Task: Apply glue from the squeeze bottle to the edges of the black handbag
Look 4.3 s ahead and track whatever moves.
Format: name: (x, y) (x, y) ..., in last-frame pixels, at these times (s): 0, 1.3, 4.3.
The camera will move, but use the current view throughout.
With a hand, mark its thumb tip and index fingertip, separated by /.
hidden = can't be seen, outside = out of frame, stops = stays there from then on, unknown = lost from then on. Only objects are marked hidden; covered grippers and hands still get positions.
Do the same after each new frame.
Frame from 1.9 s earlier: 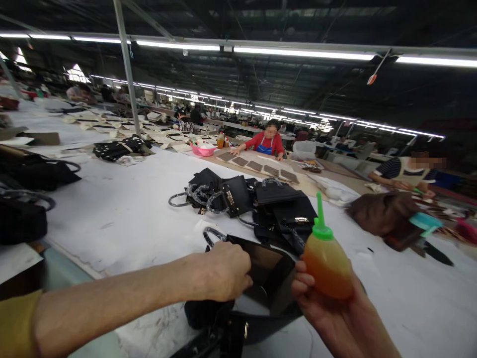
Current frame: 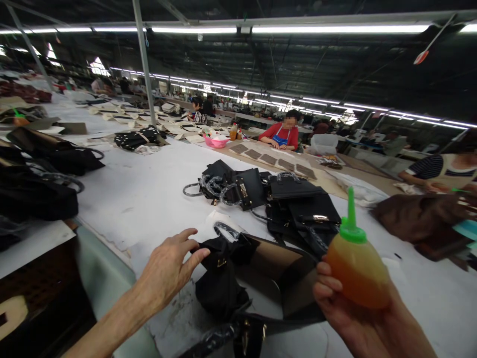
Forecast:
glue squeeze bottle with green nozzle: (356, 266) (347, 261) hidden
open black handbag with tan interior: (257, 288) (260, 284) (220, 287)
left hand: (204, 246)/(200, 254) (251, 248)/(236, 236) (251, 244)/(256, 244)
right hand: (353, 274)/(332, 253) (362, 252)/(326, 247) unknown

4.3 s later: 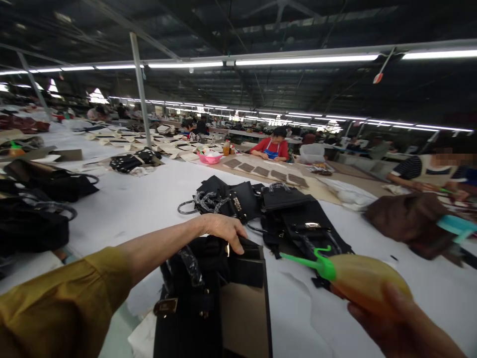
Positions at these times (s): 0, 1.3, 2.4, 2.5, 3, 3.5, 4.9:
glue squeeze bottle with green nozzle: hidden (330, 268) (334, 267) (334, 270) (344, 278) (351, 278) (328, 305)
open black handbag with tan interior: (212, 303) (214, 301) (216, 302) (216, 303) (217, 306) (223, 287) (226, 285)
left hand: (241, 256)/(246, 256) (242, 261)/(245, 261) (245, 263)/(249, 262) (245, 263)/(249, 262) (247, 262)/(250, 262) (250, 247)/(254, 247) (251, 257)/(254, 256)

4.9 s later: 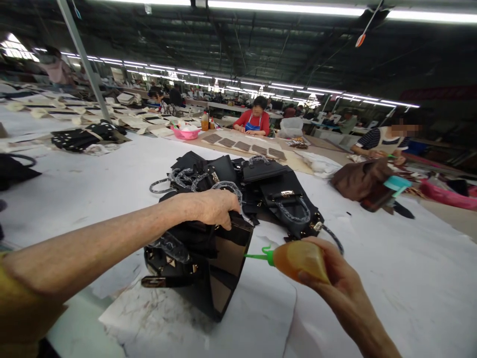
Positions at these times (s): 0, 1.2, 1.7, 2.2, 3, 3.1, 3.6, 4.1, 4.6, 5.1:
glue squeeze bottle with green nozzle: (297, 261) (290, 271) (280, 280) (280, 286) (275, 291) (275, 292) (276, 294) (274, 299) (274, 304) (272, 303)
open black handbag with tan interior: (200, 259) (196, 257) (193, 261) (187, 279) (184, 297) (182, 299) (178, 309) (174, 317) (173, 322) (173, 322)
left hand: (226, 229)/(229, 227) (223, 233)/(226, 231) (222, 237)/(224, 236) (216, 248)/(218, 248) (209, 263)/(211, 260) (207, 265)/(211, 263) (203, 278)/(209, 272) (202, 286)/(208, 279) (203, 291)/(208, 283) (203, 295)/(209, 285)
right hand: (299, 266)/(304, 242) (292, 274)/(299, 257) (281, 284)/(289, 265) (283, 286)/(288, 271) (279, 288)/(282, 279) (279, 289)/(282, 279) (280, 288)/(281, 283) (277, 294)/(278, 287) (277, 297)/(277, 294) (274, 299)/(277, 293)

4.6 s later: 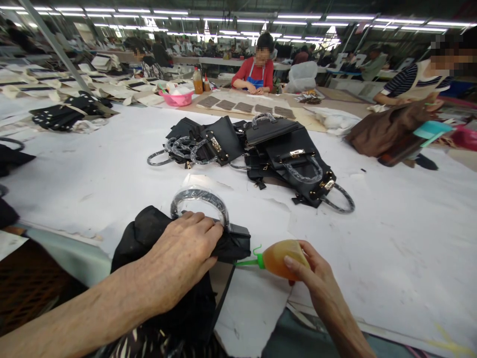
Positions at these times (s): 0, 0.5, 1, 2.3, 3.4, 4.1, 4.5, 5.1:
glue squeeze bottle with green nozzle: (283, 259) (281, 257) (283, 262) (281, 287) (290, 304) (290, 314) (286, 322) (291, 306)
right hand: (286, 253)/(285, 250) (283, 254)/(285, 248) (285, 256)/(284, 253) (289, 281)/(280, 278) (297, 294)/(284, 290) (299, 301)/(283, 299) (294, 304)/(277, 305) (296, 302)/(298, 293)

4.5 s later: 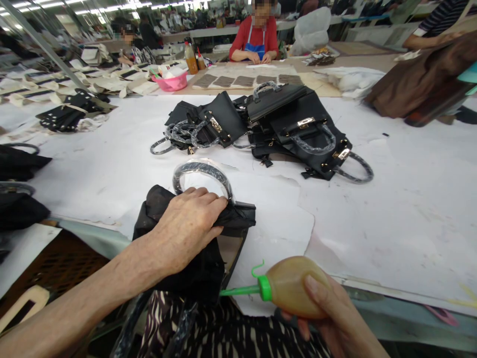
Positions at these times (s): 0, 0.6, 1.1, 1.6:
glue squeeze bottle with green nozzle: (295, 287) (301, 273) (290, 238) (294, 245)
open black handbag with tan interior: (194, 255) (194, 253) (191, 247) (193, 244)
left hand: (216, 224)/(218, 214) (217, 223)/(219, 216) (216, 219)/(218, 213) (218, 211)/(219, 208)
right hand: (304, 271)/(287, 273) (305, 269)/(307, 262) (289, 239)/(299, 230) (295, 241)/(302, 236)

